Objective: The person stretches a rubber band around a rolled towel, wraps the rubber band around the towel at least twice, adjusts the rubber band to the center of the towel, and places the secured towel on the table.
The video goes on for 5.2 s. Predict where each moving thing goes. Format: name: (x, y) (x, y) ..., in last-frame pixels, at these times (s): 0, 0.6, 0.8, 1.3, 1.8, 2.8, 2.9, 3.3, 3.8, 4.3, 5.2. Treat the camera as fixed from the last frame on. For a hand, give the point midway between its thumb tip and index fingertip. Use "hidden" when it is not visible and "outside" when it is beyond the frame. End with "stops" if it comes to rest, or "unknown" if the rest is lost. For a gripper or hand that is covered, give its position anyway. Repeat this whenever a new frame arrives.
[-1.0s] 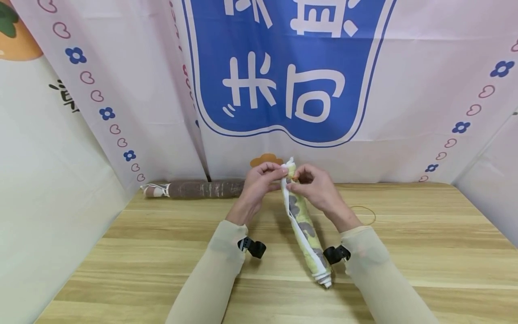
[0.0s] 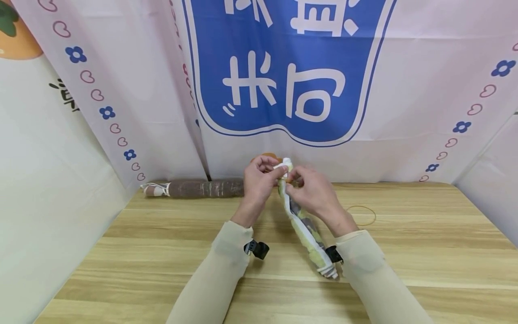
rolled yellow and gray towel: (303, 224) (301, 223) (300, 221) (300, 219) (301, 220) (299, 218) (299, 218) (296, 217) (296, 212) (298, 214) (290, 213)

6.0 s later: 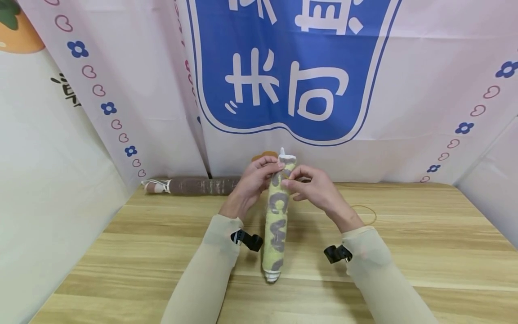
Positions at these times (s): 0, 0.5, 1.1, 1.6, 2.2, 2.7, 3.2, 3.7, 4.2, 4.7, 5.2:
rolled yellow and gray towel: (278, 216) (283, 220) (289, 218) (286, 213) (283, 209) (283, 212) (289, 222) (293, 224) (294, 224) (296, 221) (297, 216)
orange rubber band: (287, 176) (287, 178) (282, 177) (283, 177) (286, 176) (287, 179) (295, 182) (296, 185) (293, 186) (291, 185) (297, 181)
left hand: (275, 164) (276, 167) (275, 166) (272, 160) (277, 163) (277, 163) (285, 170) (287, 173) (283, 173) (281, 170) (281, 167)
right hand: (279, 183) (279, 187) (282, 190) (273, 186) (277, 183) (280, 183) (287, 191) (288, 191) (286, 192) (286, 190) (288, 188)

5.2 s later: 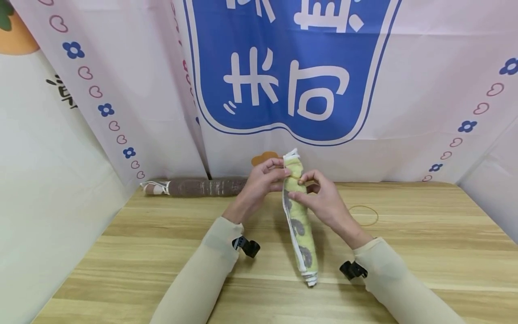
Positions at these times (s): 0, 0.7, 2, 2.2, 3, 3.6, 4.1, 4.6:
right hand: (289, 189) (286, 188) (295, 177) (296, 177) (297, 192) (295, 192) (290, 192) (288, 192)

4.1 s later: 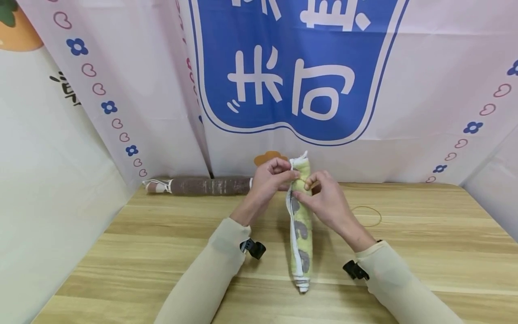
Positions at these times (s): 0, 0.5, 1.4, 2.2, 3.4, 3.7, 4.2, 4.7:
rolled yellow and gray towel: (299, 223) (300, 225) (309, 224) (301, 222) (307, 219) (305, 217) stops

